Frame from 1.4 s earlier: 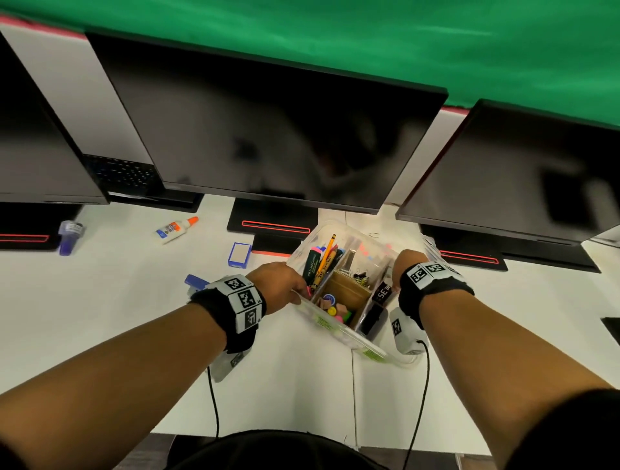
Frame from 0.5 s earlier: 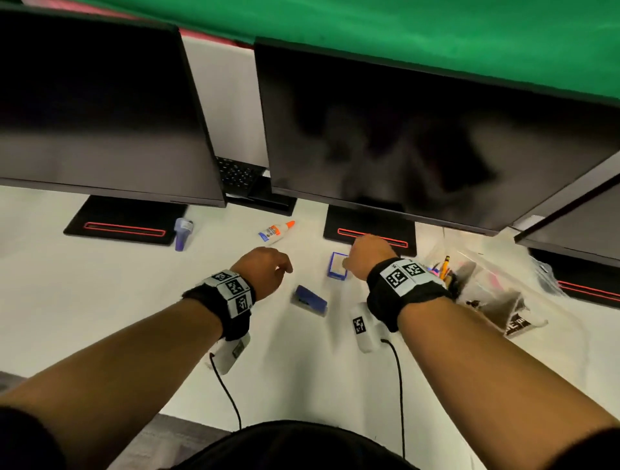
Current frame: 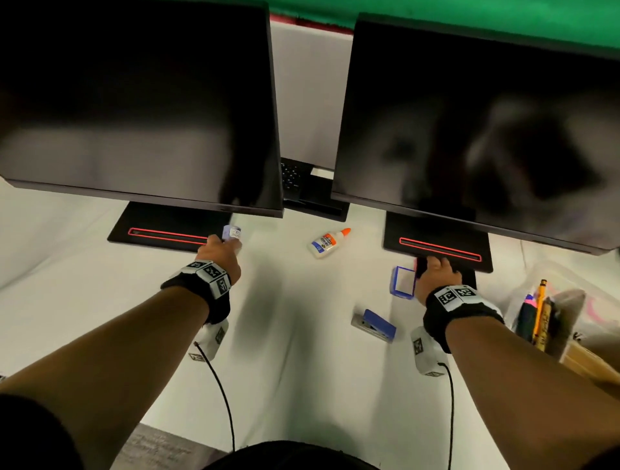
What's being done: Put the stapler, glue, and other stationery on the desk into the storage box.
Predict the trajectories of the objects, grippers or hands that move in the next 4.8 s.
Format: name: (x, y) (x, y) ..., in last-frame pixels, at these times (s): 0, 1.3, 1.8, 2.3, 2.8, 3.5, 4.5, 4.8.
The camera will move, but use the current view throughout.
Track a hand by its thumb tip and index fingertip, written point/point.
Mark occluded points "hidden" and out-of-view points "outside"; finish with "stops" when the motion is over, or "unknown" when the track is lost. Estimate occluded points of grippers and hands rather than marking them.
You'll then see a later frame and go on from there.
small blue stapler: (375, 326) (375, 326) (375, 326) (375, 326) (375, 326) (375, 326) (373, 323) (399, 334)
red and black stapler: (446, 271) (604, 290) outside outside outside outside stops
small purple bottle with clear cap: (232, 235) (520, 285) outside outside outside outside stops
left hand: (232, 266)/(236, 245) (520, 277)/(520, 268) outside outside outside outside (324, 265)/(333, 248) (332, 266)/(344, 229)
right hand: (419, 290)/(431, 261) (585, 275)/(618, 246) outside outside outside outside (379, 330)/(377, 322) (406, 342)/(407, 338)

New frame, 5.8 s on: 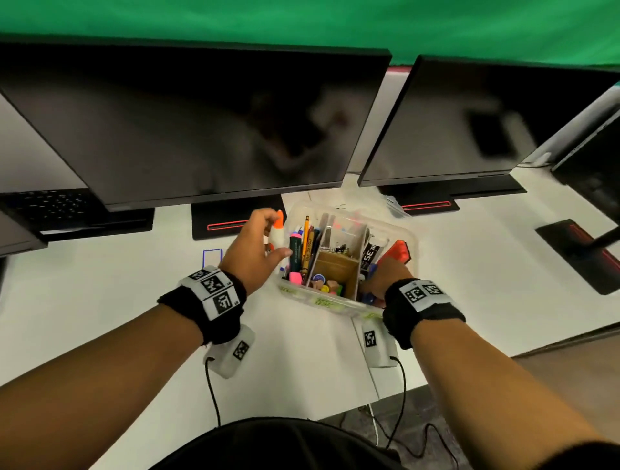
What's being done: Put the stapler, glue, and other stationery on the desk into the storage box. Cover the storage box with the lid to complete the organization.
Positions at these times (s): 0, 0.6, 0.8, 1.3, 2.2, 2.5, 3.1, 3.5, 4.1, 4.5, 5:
clear plastic storage box with dividers: (344, 264) (344, 264) (344, 264) (344, 264) (344, 264) (344, 264) (342, 262) (327, 262) (265, 263) (267, 263) (267, 273)
clear lid with pink handle: hidden hidden hidden hidden hidden hidden (396, 211) (396, 211) (386, 233) (386, 218) (360, 192)
white glue bottle with orange cap: (277, 234) (344, 256) (358, 261) (393, 283) hidden hidden (314, 272) stops
small blue stapler: (369, 297) (293, 279) stops
small blue and white staple box: (212, 258) (212, 258) (212, 258) (231, 246) (269, 221) (342, 243) (374, 258) (294, 247) stops
left hand: (289, 249)/(282, 220) (354, 274)/(346, 223) (366, 281)/(359, 229) (251, 230)/(253, 224) (272, 226)/(265, 202) (334, 240)/(333, 219) (302, 249)/(304, 218) (262, 262)/(274, 226) (188, 290)/(196, 240) (186, 280)/(187, 240) (209, 228)/(182, 203)
right hand: (361, 285)/(365, 280) (357, 237)/(361, 247) (363, 251)/(366, 253) (404, 266)/(401, 271) (343, 245)/(336, 230) (357, 241)/(349, 236) (387, 255)/(386, 251) (414, 217)/(411, 219) (367, 268)/(369, 267) (385, 240)/(379, 230) (367, 150)/(363, 139)

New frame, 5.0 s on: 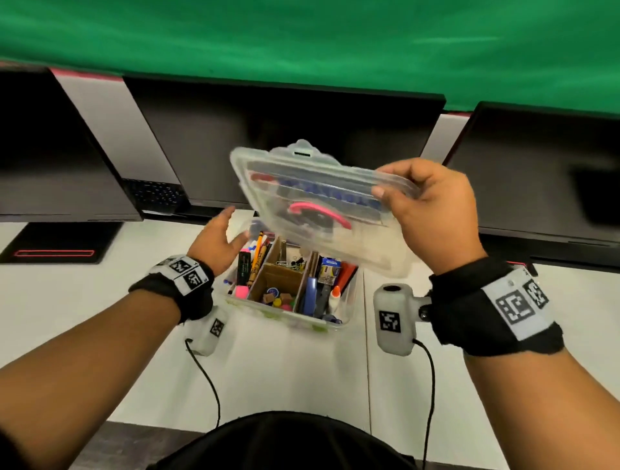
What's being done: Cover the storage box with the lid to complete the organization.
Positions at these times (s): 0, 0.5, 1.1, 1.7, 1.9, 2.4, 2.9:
clear lid with pink handle: (322, 208) (288, 261) (288, 265) (283, 266) (284, 268) stops
left hand: (248, 230)/(235, 206) (215, 257)/(216, 260) (224, 256)/(216, 252) (221, 267)/(210, 252) (220, 267)/(211, 261) (222, 272)/(212, 254) (220, 271)/(218, 253)
right hand: (377, 181)/(373, 171) (347, 251)/(362, 229) (353, 254)/(358, 242) (355, 249)/(361, 245) (353, 254)/(360, 246) (351, 256)/(360, 247) (355, 271)/(363, 271)

